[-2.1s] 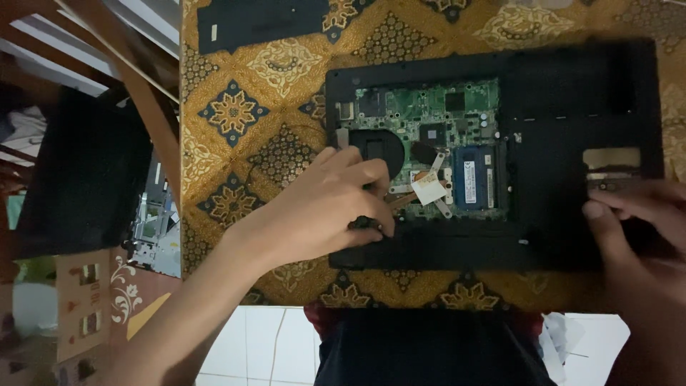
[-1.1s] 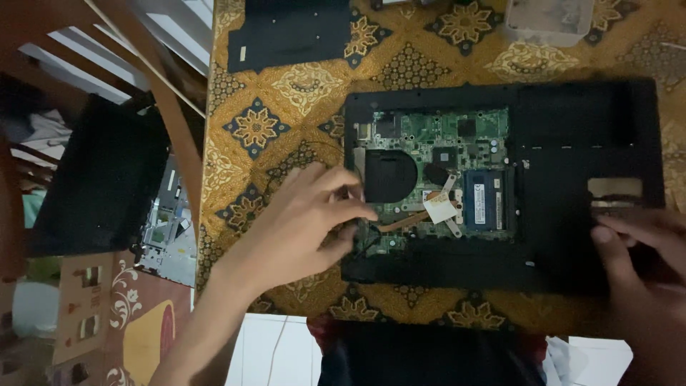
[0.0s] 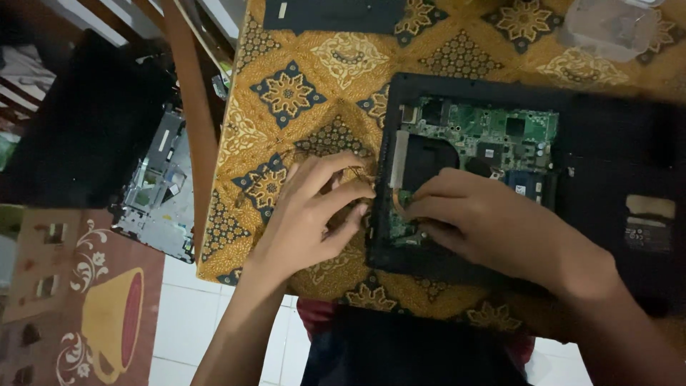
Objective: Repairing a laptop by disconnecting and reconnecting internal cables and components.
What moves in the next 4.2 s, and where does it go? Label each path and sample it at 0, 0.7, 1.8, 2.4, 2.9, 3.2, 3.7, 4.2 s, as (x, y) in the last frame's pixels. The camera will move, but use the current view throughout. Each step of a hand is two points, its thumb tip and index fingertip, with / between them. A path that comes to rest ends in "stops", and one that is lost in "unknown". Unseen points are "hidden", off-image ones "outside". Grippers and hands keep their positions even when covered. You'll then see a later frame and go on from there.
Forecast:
thin black internal laptop wire: (371, 193) (407, 227) (409, 237) (412, 239) (414, 242) (413, 243) (412, 241) (416, 249)
left hand: (362, 204)/(372, 193) (408, 243)/(405, 233) (384, 251)/(402, 244) (385, 248)/(406, 246) (387, 253)/(406, 247) (392, 255)/(405, 246) (406, 269)/(405, 249) (412, 289)/(405, 258)
right hand: (425, 235)/(402, 217) (424, 234)/(413, 222) (422, 249)/(412, 239) (421, 247)/(412, 245) (420, 246)/(417, 244) (419, 242)/(416, 246) (417, 239)/(417, 243) (420, 248)/(411, 242)

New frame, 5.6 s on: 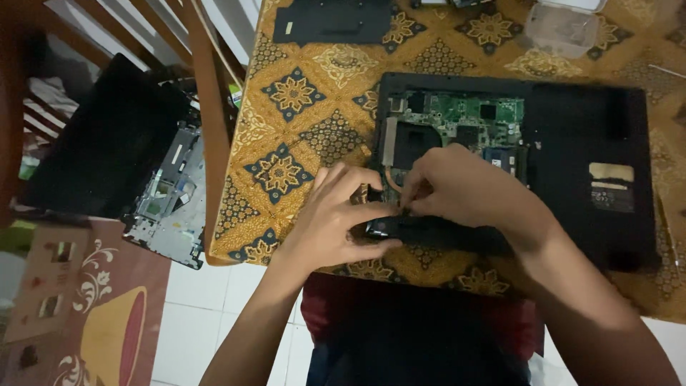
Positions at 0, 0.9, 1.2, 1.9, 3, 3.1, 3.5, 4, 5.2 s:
thin black internal laptop wire: (400, 210) (389, 187) (403, 193) (404, 190) (412, 199) (413, 202) (406, 191) (397, 182) (396, 184)
left hand: (400, 241)/(392, 217) (395, 195)/(385, 192) (408, 207)/(399, 187) (406, 201)/(395, 196) (407, 213)/(412, 202) (406, 216)/(410, 202) (371, 191)/(397, 165) (390, 185)/(393, 172) (397, 202)/(395, 198)
right hand: (404, 209)/(401, 202) (472, 196)/(464, 188) (443, 235)/(432, 214) (432, 236)/(418, 218) (427, 231)/(422, 209) (426, 228)/(424, 212) (428, 226)/(424, 206) (405, 198)/(409, 181) (411, 206)/(401, 204)

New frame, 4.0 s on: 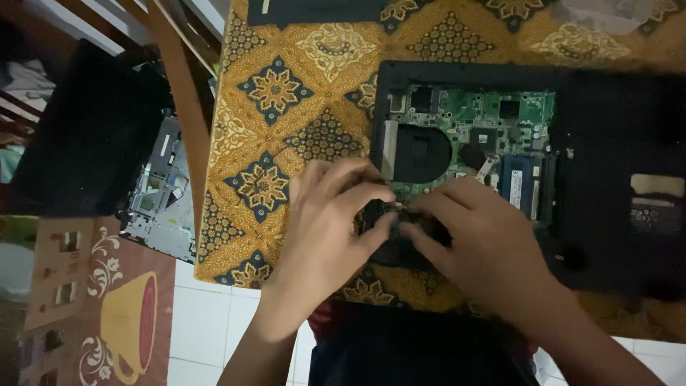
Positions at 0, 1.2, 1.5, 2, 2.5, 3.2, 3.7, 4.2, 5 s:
left hand: (389, 216)/(392, 201) (397, 239)/(395, 232) (406, 240)/(402, 232) (406, 245)/(409, 231) (410, 244)/(410, 234) (417, 237)/(411, 246) (412, 245)/(407, 240) (410, 244)/(402, 242) (425, 254)/(424, 241)
right hand: (407, 228)/(412, 208) (414, 239)/(403, 232) (417, 234)/(409, 230) (529, 213)/(527, 202) unknown

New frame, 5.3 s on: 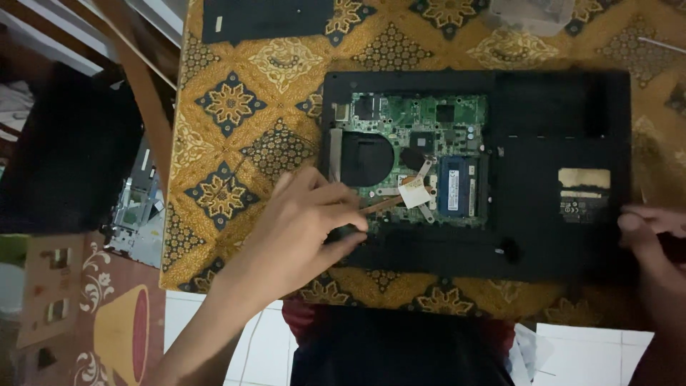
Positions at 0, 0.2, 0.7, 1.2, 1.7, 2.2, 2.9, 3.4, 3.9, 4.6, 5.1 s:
thin black internal laptop wire: (354, 212) (351, 213) (337, 190) (335, 186) (332, 185) (342, 162) hidden hidden hidden hidden hidden
left hand: (363, 242)/(369, 228) (363, 246)/(366, 236) (356, 242)/(371, 237) (257, 214)/(296, 180) (334, 160)/(310, 157) (330, 147)/(339, 141) (266, 77)/(272, 124) (220, 10)/(224, 73) (218, 25)/(238, 70) (220, 20)/(234, 67) (227, 17)/(236, 65)
right hand: (625, 214)/(626, 214) (628, 211)/(626, 207) (630, 217)/(629, 210) (631, 213)/(615, 216) (357, 220)/(369, 181) (354, 170)/(356, 169) (424, 158)/(434, 104) outside outside outside outside

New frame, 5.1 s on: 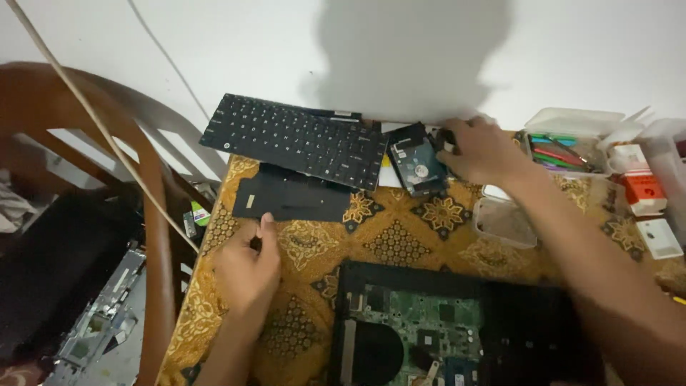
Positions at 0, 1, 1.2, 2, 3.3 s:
silver laptop cooling fan: (447, 139) (424, 177) (376, 223) (371, 232) (371, 232)
black cable bundle: (468, 166) (468, 166) (468, 166) (468, 155) (476, 129)
right hand: (437, 153)/(443, 128) (443, 206)/(412, 159) (387, 242)/(365, 201) (465, 171)/(457, 135) (475, 142)/(468, 145)

